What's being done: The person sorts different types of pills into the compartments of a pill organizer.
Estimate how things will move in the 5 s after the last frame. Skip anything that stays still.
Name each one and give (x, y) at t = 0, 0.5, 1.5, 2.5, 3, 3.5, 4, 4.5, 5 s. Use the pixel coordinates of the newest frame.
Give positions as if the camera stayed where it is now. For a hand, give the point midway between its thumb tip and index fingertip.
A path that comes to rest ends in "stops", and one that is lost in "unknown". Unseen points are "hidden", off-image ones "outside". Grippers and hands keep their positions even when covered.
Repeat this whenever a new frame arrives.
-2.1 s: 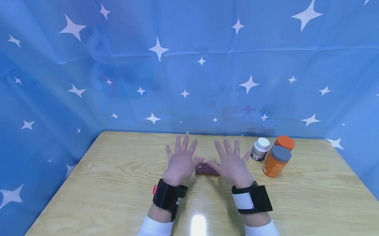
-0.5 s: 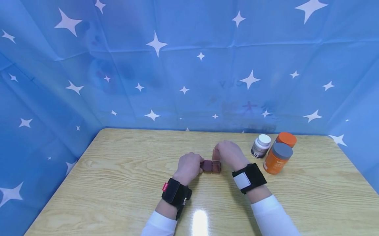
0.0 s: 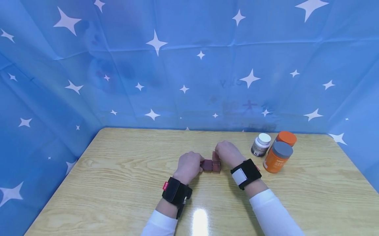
white pill bottle with dark label: (260, 146) (260, 146) (260, 146) (259, 147) (240, 150) (219, 193) (217, 203) stops
white bottle cap: (264, 138) (264, 138) hidden hidden (246, 143) (223, 184) (219, 195) stops
left hand: (202, 167) (203, 166) (197, 154) (190, 155) (189, 155) (188, 155) (190, 156) (205, 178) (221, 199)
right hand: (218, 154) (216, 153) (252, 132) (260, 141) (244, 150) (222, 188) (218, 198) stops

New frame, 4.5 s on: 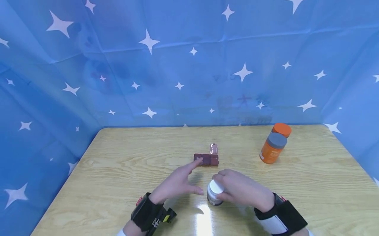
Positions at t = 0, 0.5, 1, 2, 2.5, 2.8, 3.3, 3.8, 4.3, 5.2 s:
left hand: (203, 172) (219, 192) stops
right hand: (214, 190) (213, 190) (213, 190) (211, 186) (213, 185) (219, 178) (212, 186) (213, 187) (213, 182) (212, 186)

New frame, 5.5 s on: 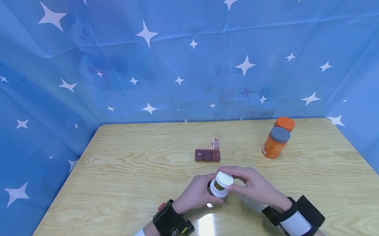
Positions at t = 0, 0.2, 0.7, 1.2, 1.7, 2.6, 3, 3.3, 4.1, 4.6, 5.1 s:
white pill bottle with dark label: (218, 190) (219, 190) (218, 189) (218, 189) (219, 190) (218, 189) (218, 190) (219, 190) (225, 164) (226, 149) (222, 149)
white bottle cap: (224, 179) (243, 179) (271, 212) (277, 205) stops
left hand: (223, 191) (223, 191) (222, 191) (222, 192) (222, 191) (219, 192) (201, 160) (202, 156) stops
right hand: (221, 178) (239, 179) (266, 207) (274, 199) (272, 197) (212, 189) (213, 187) (213, 187) (220, 163) (221, 148) (219, 145)

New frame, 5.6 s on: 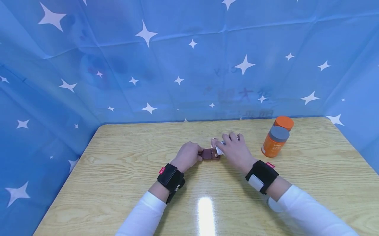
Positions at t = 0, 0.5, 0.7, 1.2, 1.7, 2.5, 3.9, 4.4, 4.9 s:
white pill bottle with dark label: (223, 148) (228, 161) (219, 186) (214, 199) stops
white bottle cap: (275, 204) (275, 204) (275, 204) (275, 204) (275, 204) (275, 204) (277, 204) (277, 202) (244, 194)
left hand: (202, 157) (203, 155) (202, 156) (202, 156) (202, 156) (214, 183) (222, 194) stops
right hand: (220, 145) (222, 158) (214, 182) (209, 200) (209, 201) (208, 201) (267, 197) (271, 203) (240, 194)

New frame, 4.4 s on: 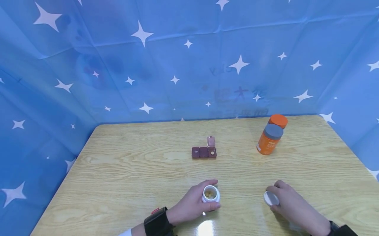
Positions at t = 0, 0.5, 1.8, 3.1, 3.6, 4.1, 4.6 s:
white bottle cap: (271, 198) (239, 190) (211, 193) stops
left hand: (218, 192) (218, 192) (218, 196) (220, 196) (221, 199) (220, 200) (221, 197)
right hand: (266, 199) (235, 190) (206, 195) (207, 188) (205, 190) (209, 183) (207, 193)

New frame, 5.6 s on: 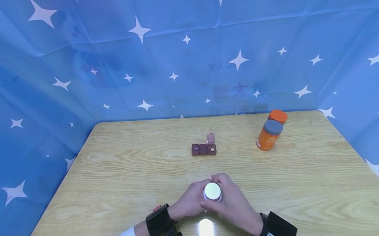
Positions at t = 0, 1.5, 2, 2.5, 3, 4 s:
white pill bottle with dark label: (213, 195) (212, 195) (213, 195) (213, 196) (201, 186) (136, 149)
white bottle cap: (212, 191) (212, 190) (212, 191) (213, 191) (199, 180) (129, 141)
left hand: (219, 197) (218, 198) (219, 196) (219, 200) (204, 187) (132, 132)
right hand: (206, 190) (206, 193) (206, 193) (210, 198) (213, 196) (220, 183)

